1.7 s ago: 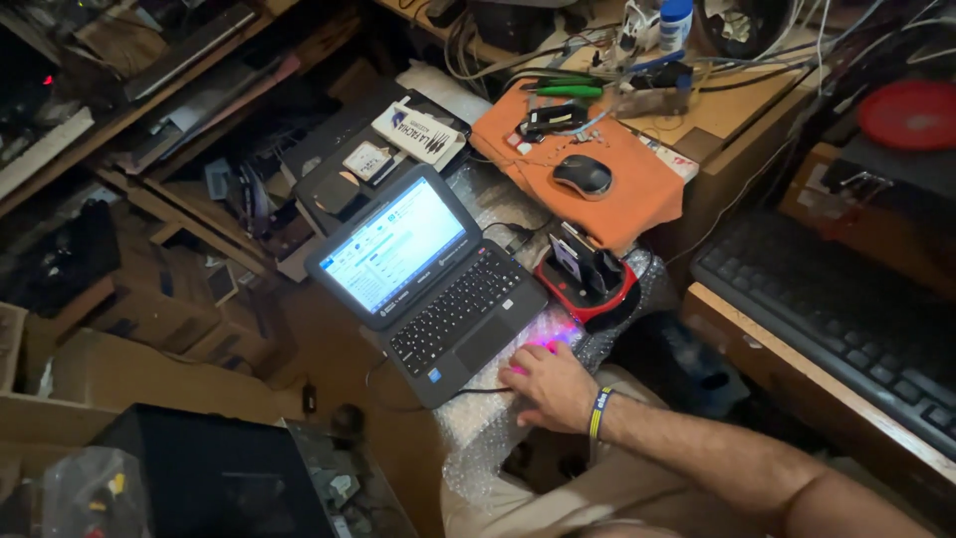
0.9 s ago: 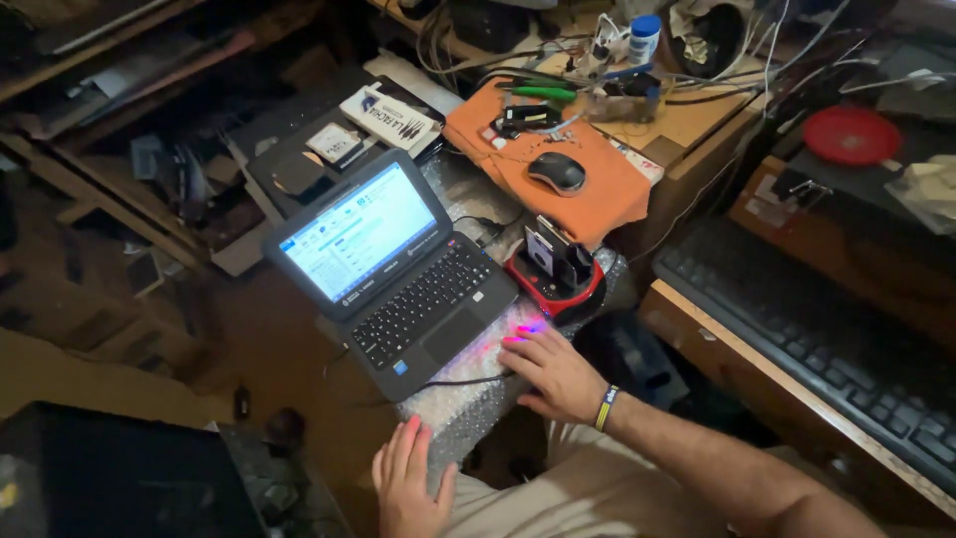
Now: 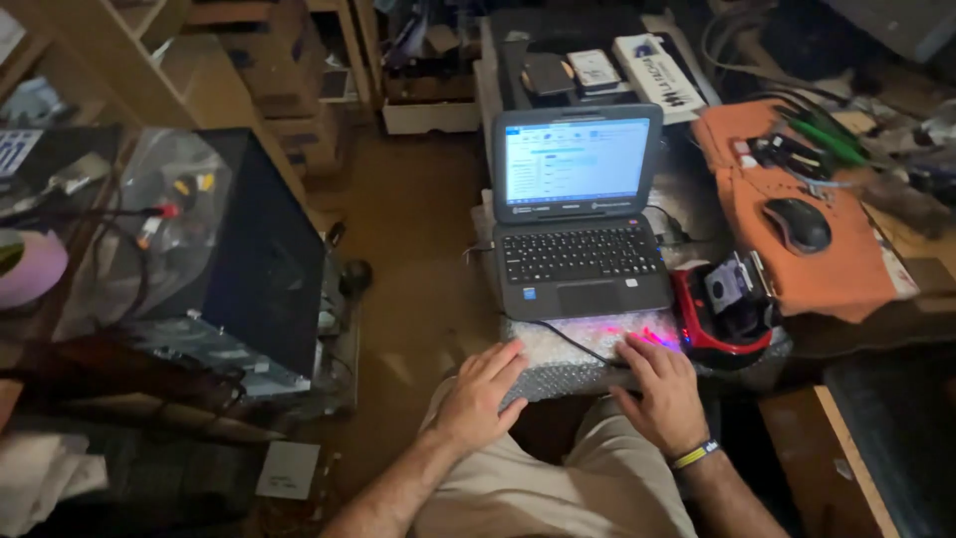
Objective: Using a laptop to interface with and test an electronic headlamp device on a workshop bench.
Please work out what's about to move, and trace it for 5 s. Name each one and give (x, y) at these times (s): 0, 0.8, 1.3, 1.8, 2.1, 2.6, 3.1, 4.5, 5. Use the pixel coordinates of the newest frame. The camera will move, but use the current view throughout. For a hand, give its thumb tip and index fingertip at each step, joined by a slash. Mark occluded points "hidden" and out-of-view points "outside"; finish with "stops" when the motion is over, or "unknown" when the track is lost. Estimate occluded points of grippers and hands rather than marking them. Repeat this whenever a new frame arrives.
left hand: (522, 401)/(525, 359) (523, 398)/(528, 359) (528, 402)/(529, 357) (526, 391)/(528, 361) (522, 373)/(521, 350) (474, 251)/(469, 228) (480, 251)/(483, 239) (506, 265)/(504, 256) (560, 369)/(540, 305)
right hand: (614, 388)/(619, 344) (612, 385)/(618, 343) (608, 386)/(617, 344) (611, 383)/(616, 346) (604, 393)/(617, 344) (615, 292)/(641, 258) (623, 227)/(645, 224) (618, 248)/(631, 230) (609, 345)/(628, 307)

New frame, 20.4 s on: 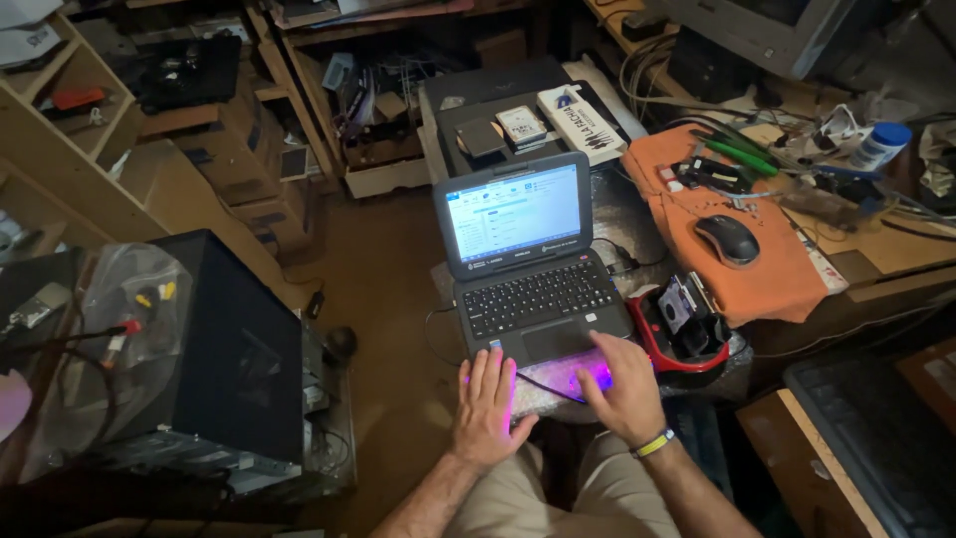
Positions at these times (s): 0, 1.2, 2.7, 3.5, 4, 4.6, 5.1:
right hand: (580, 372)/(589, 334) (551, 382)/(555, 330) stops

